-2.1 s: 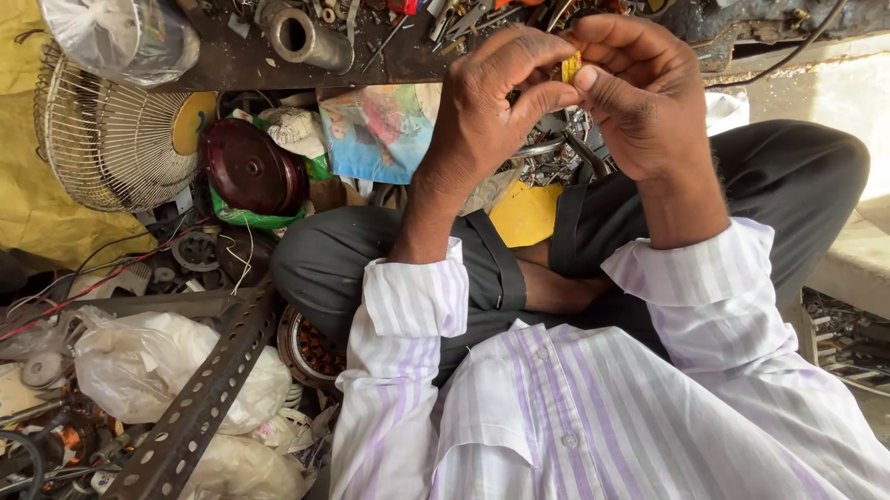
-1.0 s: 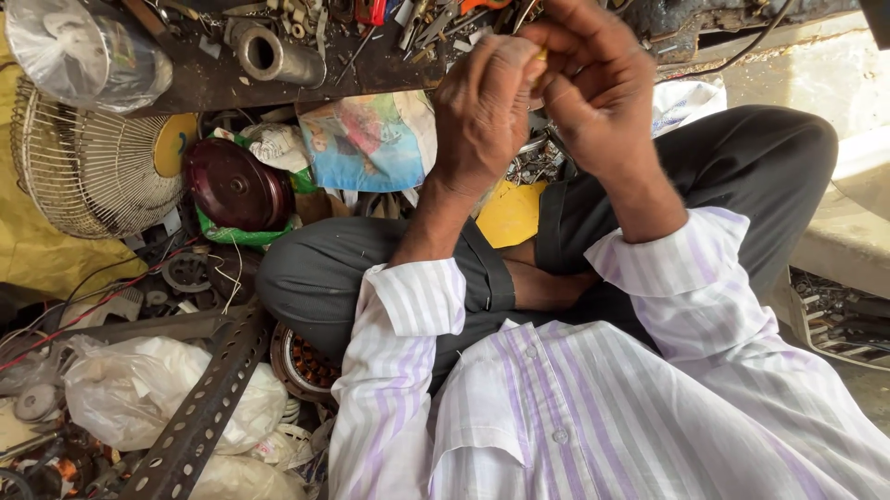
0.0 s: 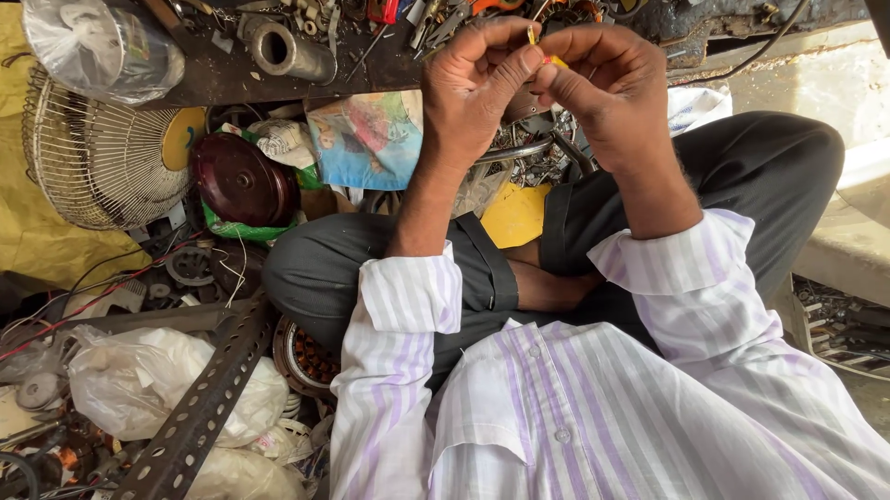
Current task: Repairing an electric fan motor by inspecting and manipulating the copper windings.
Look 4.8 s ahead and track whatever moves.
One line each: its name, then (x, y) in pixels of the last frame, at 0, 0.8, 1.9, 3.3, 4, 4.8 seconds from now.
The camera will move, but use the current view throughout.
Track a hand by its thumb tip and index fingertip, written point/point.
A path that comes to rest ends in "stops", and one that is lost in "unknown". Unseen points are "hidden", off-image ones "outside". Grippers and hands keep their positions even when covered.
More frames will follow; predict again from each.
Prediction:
yellow and red foil strip packet: (545, 50) (564, 38) (554, 45) (549, 52) (551, 38) (556, 41)
left hand: (533, 59)/(532, 29) (549, 59)/(543, 43) (554, 67)/(541, 40) (546, 87)/(535, 50) (538, 77)/(540, 22) (537, 66)/(542, 43)
right hand: (546, 69)/(546, 46) (556, 58)/(560, 32) (568, 39)/(557, 41) (558, 47)/(556, 46) (550, 55)/(552, 33) (556, 54)/(563, 37)

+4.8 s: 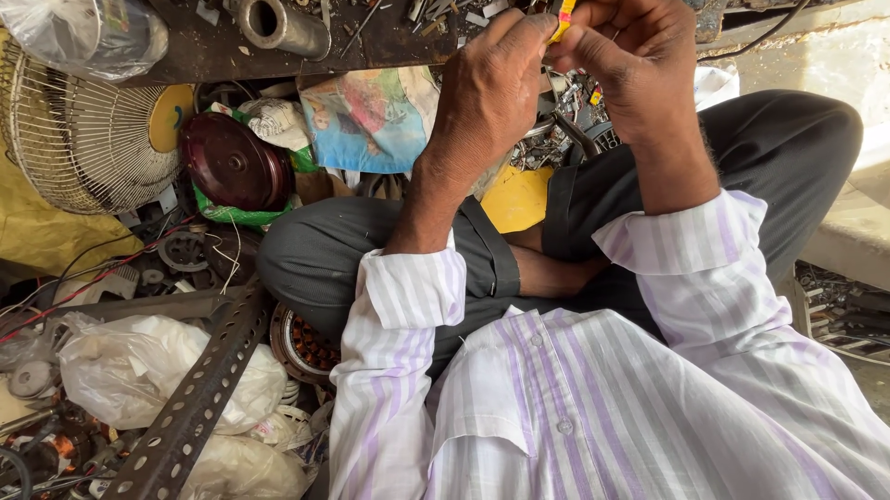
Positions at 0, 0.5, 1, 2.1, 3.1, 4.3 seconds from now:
yellow and red foil strip packet: (563, 19) (569, 24) (549, 26) (578, 18) (560, 29) (570, 43)
small yellow printed packet: hidden hidden hidden hidden (412, 6) (521, 53)
left hand: (542, 47)/(548, 22) (546, 39)/(542, 43) (545, 31)/(536, 36) outside (418, 14)/outside (543, 68)/(536, 36)
right hand: (564, 34)/(570, 16) (573, 25)/(580, 23) (564, 30)/(568, 23) (609, 2)/outside (588, 13)/(591, 11) (567, 39)/(563, 37)

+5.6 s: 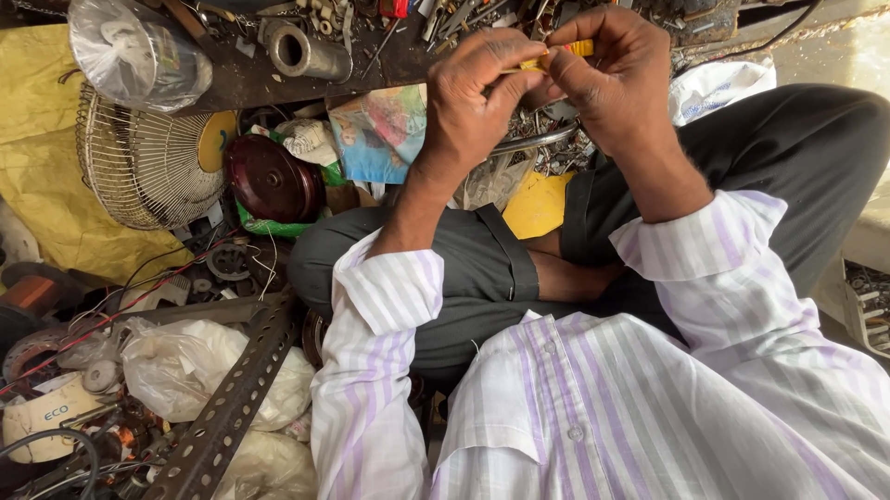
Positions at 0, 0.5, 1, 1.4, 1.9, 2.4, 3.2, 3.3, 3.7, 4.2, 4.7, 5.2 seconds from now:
yellow and red foil strip packet: (570, 50) (546, 49) (570, 30) (575, 46) (560, 39) (560, 53) (563, 51) (563, 51) (565, 49) (547, 44) (544, 50) (540, 57)
small yellow printed packet: (528, 64) hidden hidden hidden (544, 33) (526, 53) (409, 34) (404, 36) (383, 45) hidden hidden hidden
left hand: (538, 76)/(536, 46) (517, 59)/(518, 48) (536, 31)/(539, 23) (549, 51)/(550, 38) (541, 53)/(534, 28) (515, 53)/(525, 41) (386, 26)/(381, 17) (385, 26)/(379, 15) (533, 49)/(533, 39) (521, 45)/(523, 48) (527, 50)/(529, 36) (534, 53)/(528, 43)
right hand: (554, 51)/(557, 40) (627, 32)/(623, 25) (605, 44)/(620, 35) (564, 55)/(556, 36) (573, 37)/(563, 37) (544, 63)/(537, 43) unknown

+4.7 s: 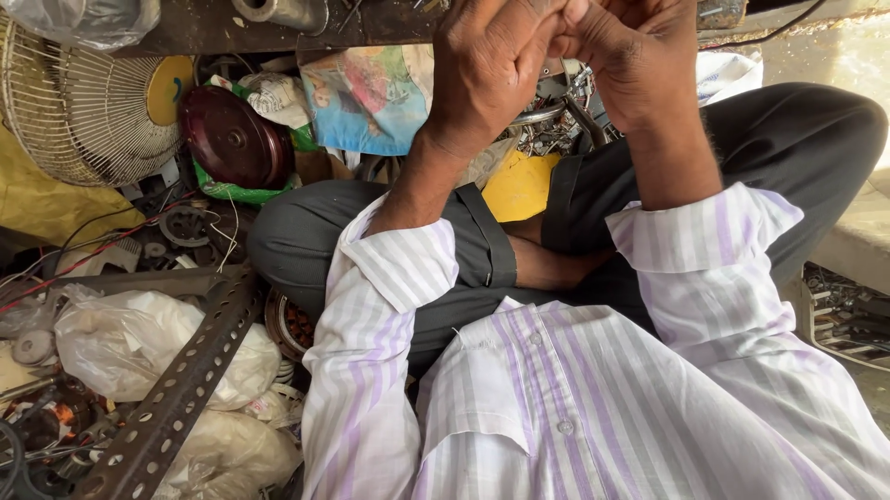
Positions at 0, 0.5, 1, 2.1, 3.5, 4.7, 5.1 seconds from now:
yellow and red foil strip packet: (571, 9) (566, 17) (561, 24) hidden hidden (550, 24) (552, 17)
left hand: (554, 7)/outside (558, 12)/outside (553, 11)/(555, 13) outside/(537, 25) (551, 15)/outside (534, 11)/(511, 16) (533, 7)/(509, 5)
right hand: outside/(574, 3) outside outside (565, 11)/(558, 14) (574, 6)/(560, 13) (546, 39)/(549, 40) (551, 19)/(549, 34)

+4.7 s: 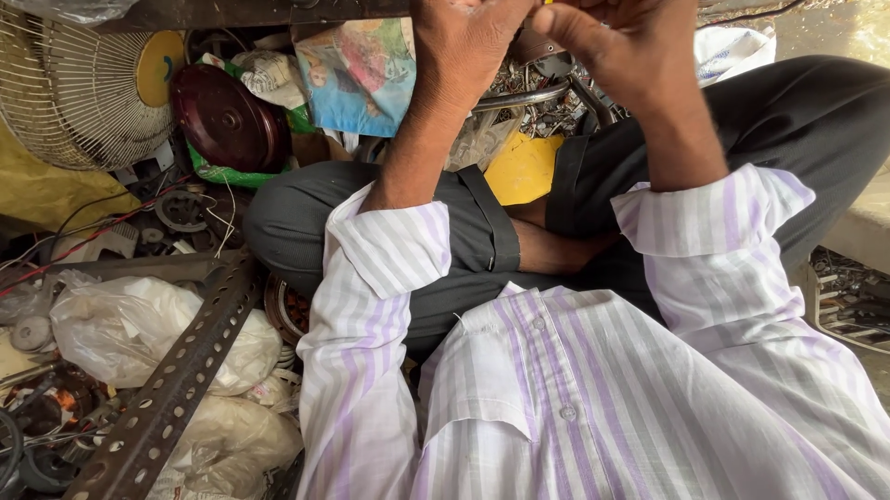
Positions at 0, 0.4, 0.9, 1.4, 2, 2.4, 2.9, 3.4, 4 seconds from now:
yellow and red foil strip packet: (547, 3) outside outside outside outside outside outside outside outside
right hand: (543, 19)/(545, 20) outside/(546, 14) outside (547, 0)/outside (550, 5)/(550, 8) outside outside outside outside

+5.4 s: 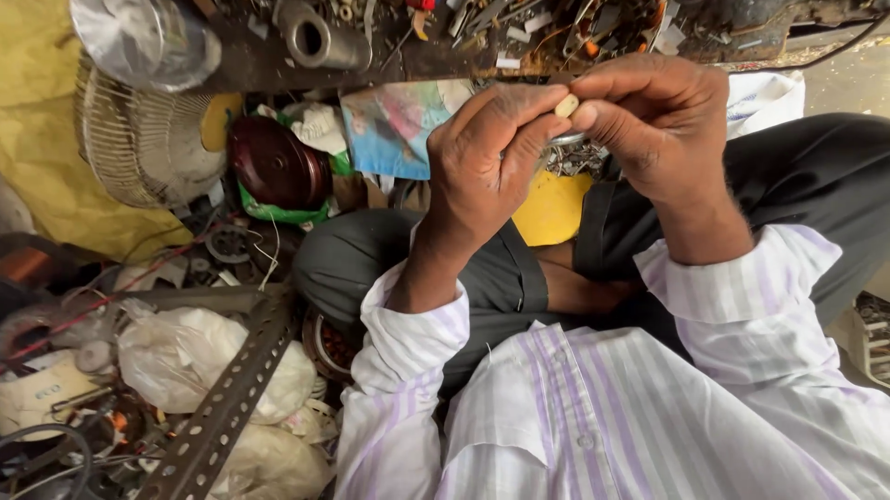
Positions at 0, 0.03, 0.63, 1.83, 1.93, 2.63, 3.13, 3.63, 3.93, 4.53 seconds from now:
left hand: (562, 115)/(558, 86) (564, 115)/(558, 86) (574, 119)/(557, 100) (576, 127)/(565, 98) (574, 123)/(564, 97) (555, 111)/(561, 80) stops
right hand: (580, 114)/(583, 94) (581, 114)/(584, 94) (575, 110)/(576, 90) (592, 112)/(571, 113) (590, 110)/(571, 110) (586, 106)/(590, 82) (594, 96)/(587, 95) (589, 107)/(581, 94) (583, 119)/(587, 98) (573, 121)/(580, 100)

